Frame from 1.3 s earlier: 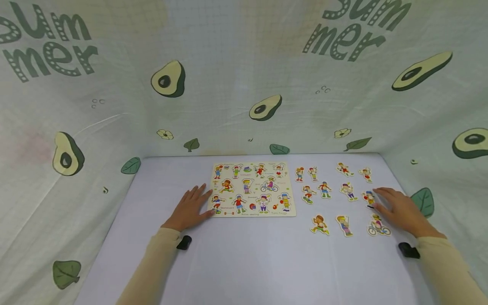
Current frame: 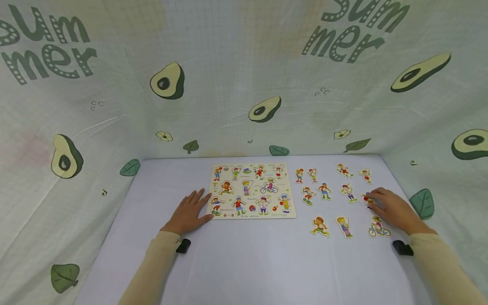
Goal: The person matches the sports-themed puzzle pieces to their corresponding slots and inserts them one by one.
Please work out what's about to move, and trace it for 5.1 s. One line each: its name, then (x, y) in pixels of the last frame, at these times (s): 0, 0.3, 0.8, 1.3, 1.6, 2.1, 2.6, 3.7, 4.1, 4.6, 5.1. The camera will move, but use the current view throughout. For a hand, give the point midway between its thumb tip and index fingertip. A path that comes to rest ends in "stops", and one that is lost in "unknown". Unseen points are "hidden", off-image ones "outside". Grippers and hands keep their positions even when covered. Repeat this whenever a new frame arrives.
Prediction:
basketball player puzzle piece: (368, 200) (369, 201) (369, 200) (365, 198) (358, 197) (336, 198) (310, 201) (285, 204) stops
right hand: (372, 204) (373, 204) (375, 201) (372, 199) (363, 198) (341, 199) (314, 202) (286, 205) (287, 206) (286, 205) (293, 203)

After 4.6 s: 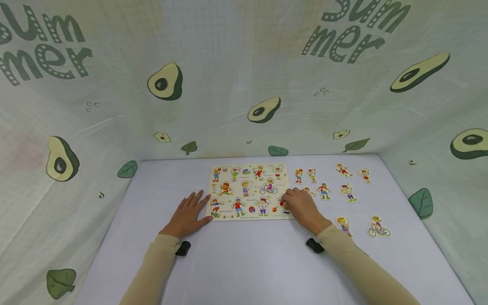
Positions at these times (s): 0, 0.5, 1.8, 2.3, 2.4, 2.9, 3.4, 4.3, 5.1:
runner puzzle piece: (319, 227) (319, 227) (319, 227) (319, 227) (318, 227) (318, 226) (316, 224) (285, 203) (258, 193)
right hand: (286, 206) (293, 203) (324, 227) (322, 230) (322, 230) (323, 231) (322, 227) (289, 203) (257, 196)

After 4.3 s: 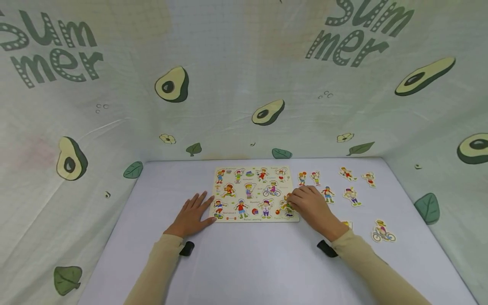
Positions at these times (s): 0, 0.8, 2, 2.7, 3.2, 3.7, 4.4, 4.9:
runner puzzle piece: (288, 205) (261, 194) (229, 191) stops
right hand: (292, 206) (260, 198) (228, 193) (227, 192) (227, 192) (227, 193) (241, 187) (268, 185)

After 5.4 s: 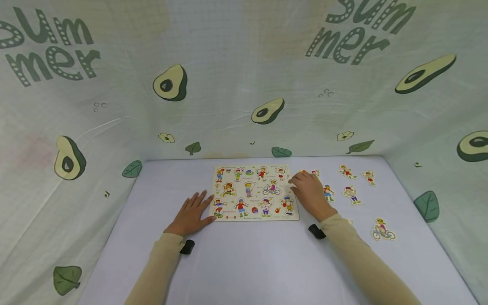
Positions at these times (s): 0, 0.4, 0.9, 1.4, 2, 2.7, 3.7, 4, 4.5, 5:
skateboarder puzzle piece: (310, 197) (310, 197) (310, 197) (310, 197) (311, 197) (303, 194) (258, 202) (241, 205) (225, 209) (221, 209)
right hand: (293, 187) (304, 192) (310, 197) (313, 198) (314, 197) (306, 191) (257, 197) (241, 201) (224, 204) (220, 207)

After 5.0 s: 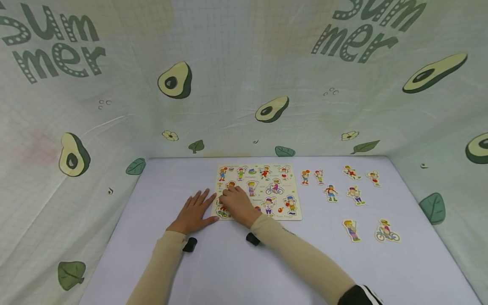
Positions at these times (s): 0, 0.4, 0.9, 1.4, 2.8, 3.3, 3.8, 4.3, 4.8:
right hand: (223, 205) (221, 204) (220, 204) (221, 207) (289, 189) (322, 187) (330, 187) (334, 191) (335, 193)

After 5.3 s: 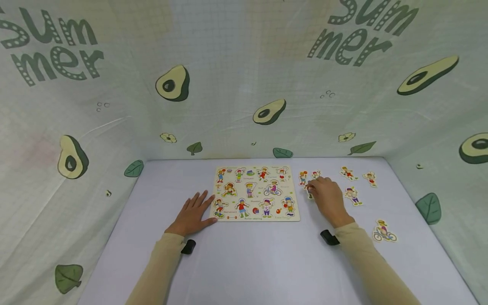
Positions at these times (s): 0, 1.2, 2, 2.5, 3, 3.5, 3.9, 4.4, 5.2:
roller skater puzzle piece: (311, 191) (261, 202) (243, 206) stops
right hand: (313, 190) (258, 202) (243, 208) (240, 209) (238, 208) (241, 209) (242, 208) (266, 199) (325, 208)

